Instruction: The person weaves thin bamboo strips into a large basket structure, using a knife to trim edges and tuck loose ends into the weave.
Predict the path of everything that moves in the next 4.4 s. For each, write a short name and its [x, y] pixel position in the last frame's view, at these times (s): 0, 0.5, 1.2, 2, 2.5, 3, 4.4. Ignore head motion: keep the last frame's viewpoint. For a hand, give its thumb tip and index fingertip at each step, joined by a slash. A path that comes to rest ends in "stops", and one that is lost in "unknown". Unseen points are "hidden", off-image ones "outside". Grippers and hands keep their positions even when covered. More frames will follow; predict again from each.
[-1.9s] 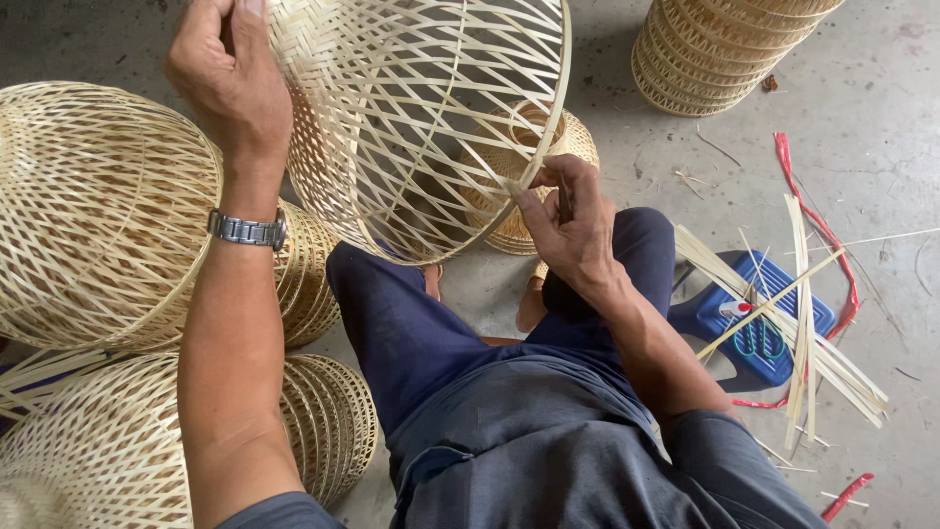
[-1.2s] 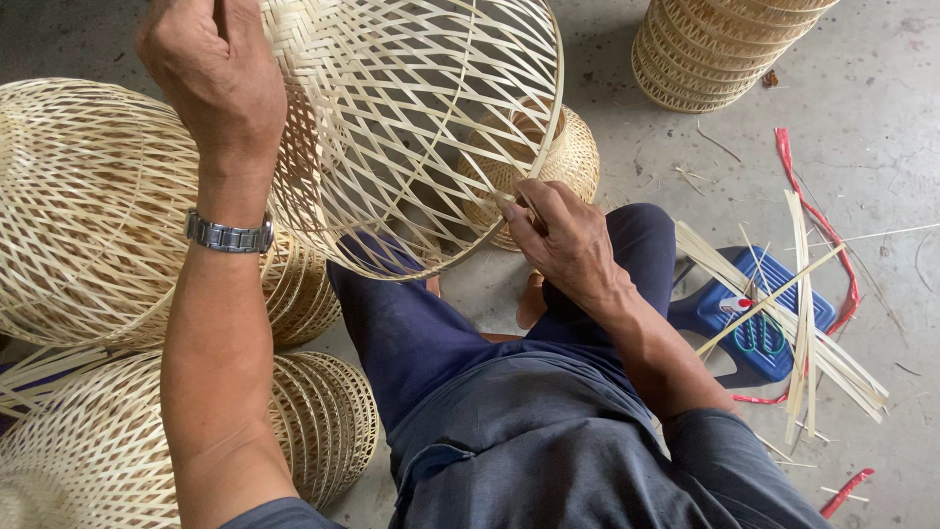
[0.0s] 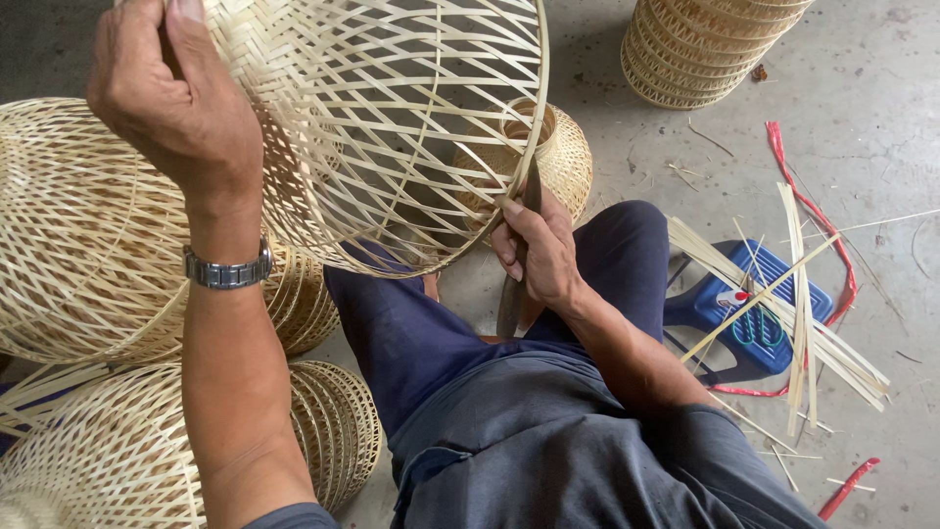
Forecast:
vase-shaped open-weave bamboo basket: [370, 118] [348, 113] [342, 112] [346, 106] [344, 108] stops
dark knife: [520, 250] [524, 249] [515, 247] [526, 239] [520, 237] [520, 237] [525, 229]
left hand: [175, 5]/outside [150, 27]/[147, 14] [149, 50]/[157, 46] [157, 73]/[177, 82] [166, 82]/[183, 87] [162, 89]/[175, 92] [180, 139]/[183, 129]
right hand: [515, 204]/[492, 197] [525, 202]/[487, 195] [522, 192]/[494, 206] [531, 182]/[501, 183] [519, 184]/[493, 193] [522, 194]/[492, 193] [523, 170]/[489, 181]

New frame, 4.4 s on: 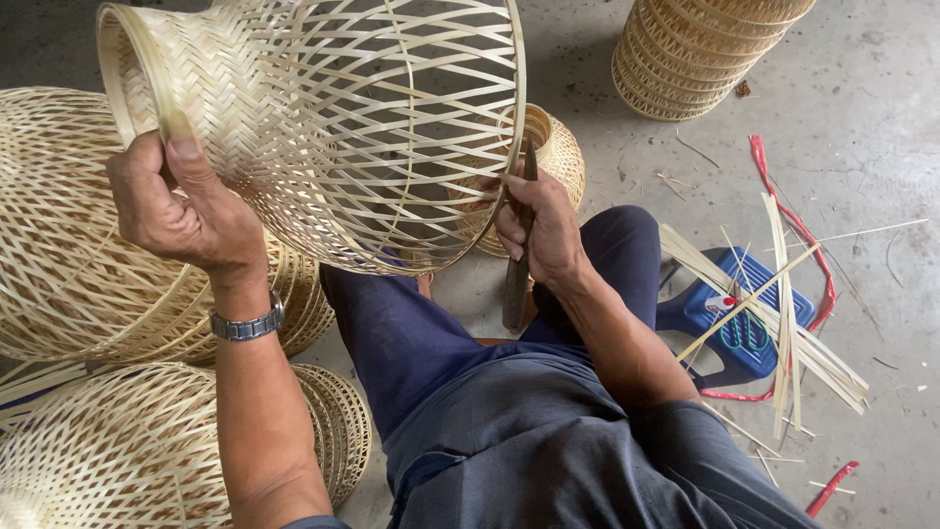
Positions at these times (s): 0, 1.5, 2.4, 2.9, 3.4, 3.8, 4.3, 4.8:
vase-shaped open-weave bamboo basket: [338, 115] [439, 105] [469, 98] [564, 83] [631, 69] [619, 56] [454, 58] [414, 77]
dark knife: [521, 235] [589, 230] [599, 291] [642, 310] [642, 327] [656, 320] [611, 191] [566, 203]
left hand: [180, 144]/[183, 133] [235, 54]/[227, 39] [235, 39]/[246, 27] outside outside outside [306, 40]/[308, 29] [275, 107]/[279, 92]
right hand: [519, 177]/[486, 187] [599, 168]/[568, 176] [581, 251]/[569, 246] [610, 277]/[621, 259] [607, 288]/[618, 271] [644, 268]/[635, 285] [634, 127]/[610, 107] [533, 163]/[525, 143]

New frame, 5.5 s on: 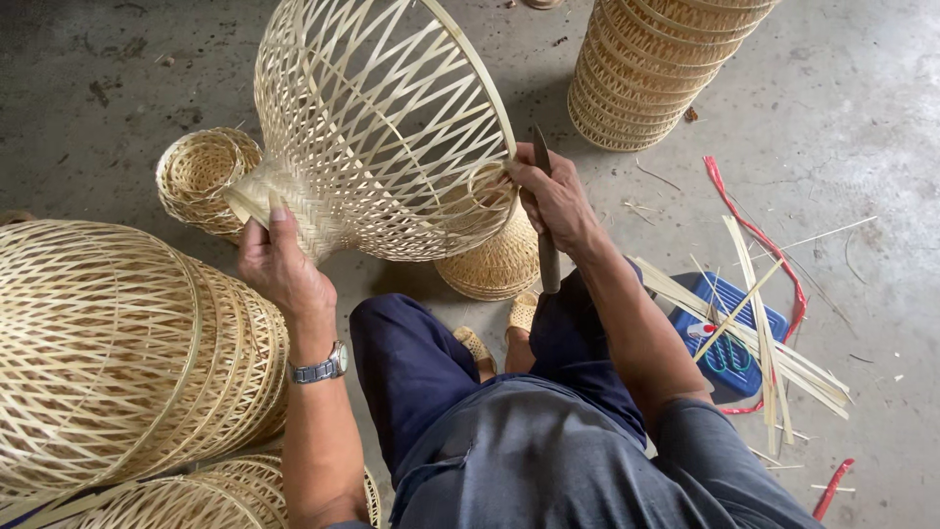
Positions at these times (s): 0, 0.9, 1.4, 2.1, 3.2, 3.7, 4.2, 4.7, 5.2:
left hand: [276, 208]/[281, 198] [278, 219]/[287, 210] [276, 223]/[291, 226] [269, 222]/[287, 225] [264, 223]/[279, 226] [262, 228]/[284, 235] [262, 227]/[287, 243] [261, 227]/[286, 240] [258, 222]/[279, 225]
right hand: [513, 163]/[496, 159] [514, 157]/[495, 161] [505, 169]/[503, 187] [509, 157]/[491, 155] [513, 155]/[491, 152] [503, 150]/[495, 164] stops

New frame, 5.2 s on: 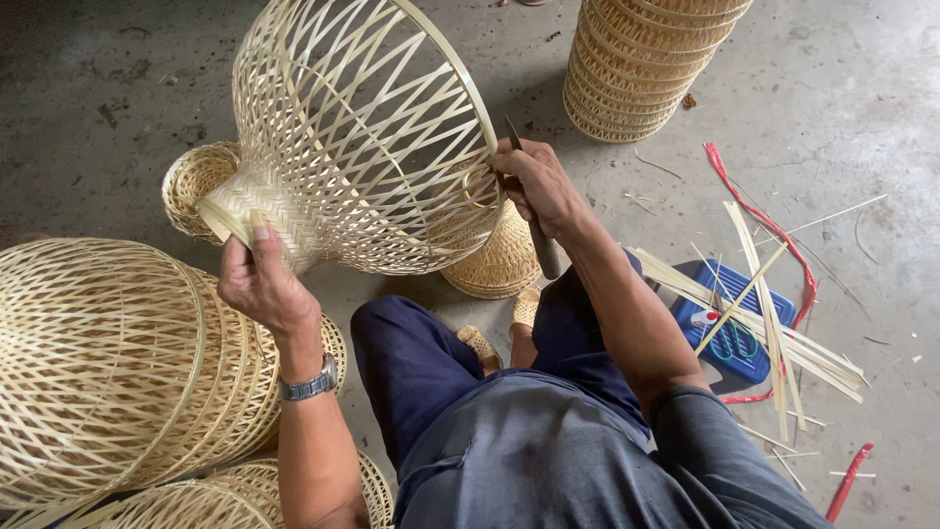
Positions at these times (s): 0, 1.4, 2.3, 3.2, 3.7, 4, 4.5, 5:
vase-shaped open-weave bamboo basket: [357, 144] [373, 155] [364, 154] [361, 143] [350, 139] [356, 148] [329, 127] [306, 118]
dark knife: [530, 198] [523, 179] [539, 162] [524, 196] [522, 194] [523, 191] [512, 195] [509, 190]
left hand: [255, 227]/[276, 230] [249, 211]/[254, 199] [242, 199]/[259, 221] [247, 188]/[245, 173] [236, 187]/[239, 176] [236, 181]/[235, 167] [230, 196]/[247, 204] [234, 218]/[246, 216]
right hand: [497, 158]/[489, 168] [484, 151]/[478, 138] [486, 157]/[512, 135] [484, 162]/[471, 149] [484, 154]/[467, 144] [491, 152]/[477, 133] [470, 162]/[463, 145] [489, 146]/[473, 143]

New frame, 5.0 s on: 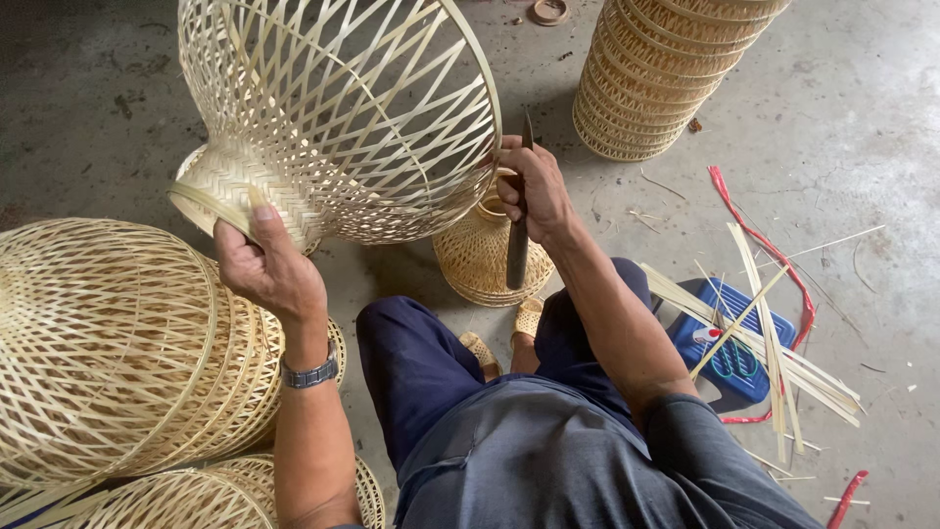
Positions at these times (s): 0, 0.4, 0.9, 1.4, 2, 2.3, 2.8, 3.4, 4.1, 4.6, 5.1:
vase-shaped open-weave bamboo basket: [332, 118] [327, 119] [351, 139] [358, 147] [351, 145] [353, 145] [363, 143] [369, 143] [380, 149] [388, 150] [363, 143]
dark knife: [521, 198] [519, 198] [532, 192] [527, 196] [523, 191] [522, 193] [519, 194] [499, 194] [497, 200] [499, 218] [540, 224]
left hand: [257, 210]/[267, 209] [267, 226]/[273, 221] [244, 203]/[255, 215] [246, 199]/[255, 202] [249, 203]/[259, 206] [249, 201]/[259, 199] [244, 154]/[253, 162] [262, 121]/[270, 123] [280, 112]/[279, 133] [287, 107]/[286, 130] [243, 109]/[253, 124]
right hand: [505, 155]/[489, 151] [507, 152]/[493, 153] [504, 150]/[489, 141] [485, 154]/[478, 163] [488, 156]/[478, 162] [490, 159]/[480, 162] [486, 157]/[477, 158] [444, 195]/[450, 157] [435, 208]/[439, 174] [430, 224]/[426, 184] [502, 188]/[504, 178]

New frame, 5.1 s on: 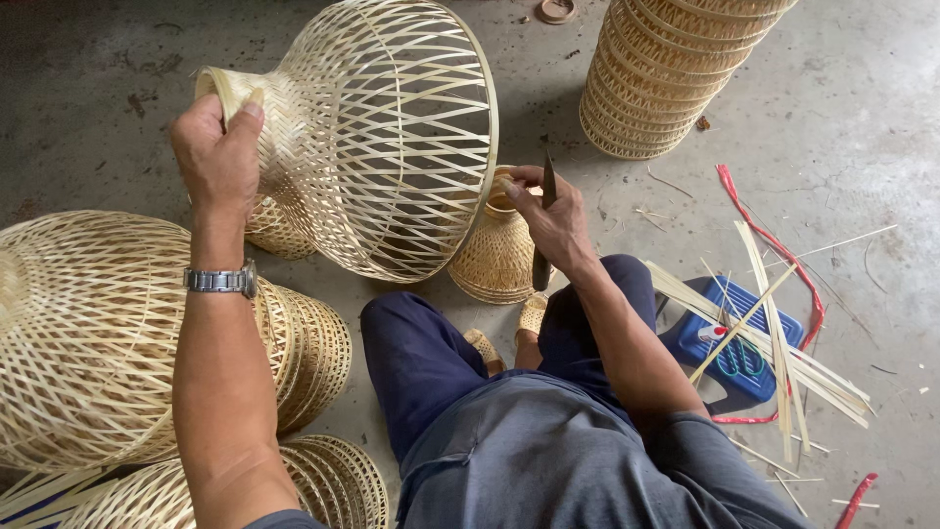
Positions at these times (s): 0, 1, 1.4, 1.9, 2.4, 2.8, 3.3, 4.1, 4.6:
vase-shaped open-weave bamboo basket: [370, 138] [360, 122] [355, 119] [353, 118] [351, 120] [345, 115] [330, 113] [345, 134] [350, 136]
dark knife: [545, 220] [519, 216] [523, 208] [523, 205] [523, 204] [526, 208] [527, 192] [523, 210] [527, 209]
left hand: [253, 103]/[262, 118] [237, 109]/[247, 120] [232, 116]/[242, 132] [231, 128]/[240, 136] [227, 128]/[236, 143] [224, 134]/[233, 151] [244, 169]/[249, 180] [247, 170]/[250, 185] [239, 162]/[248, 182]
right hand: [507, 185]/[510, 174] [497, 171]/[485, 171] [506, 162]/[491, 169] [506, 160]/[486, 153] [502, 159]/[478, 150] [505, 163]/[477, 148] [513, 142]/[499, 146] [507, 172]/[485, 172] [508, 154]/[481, 155]

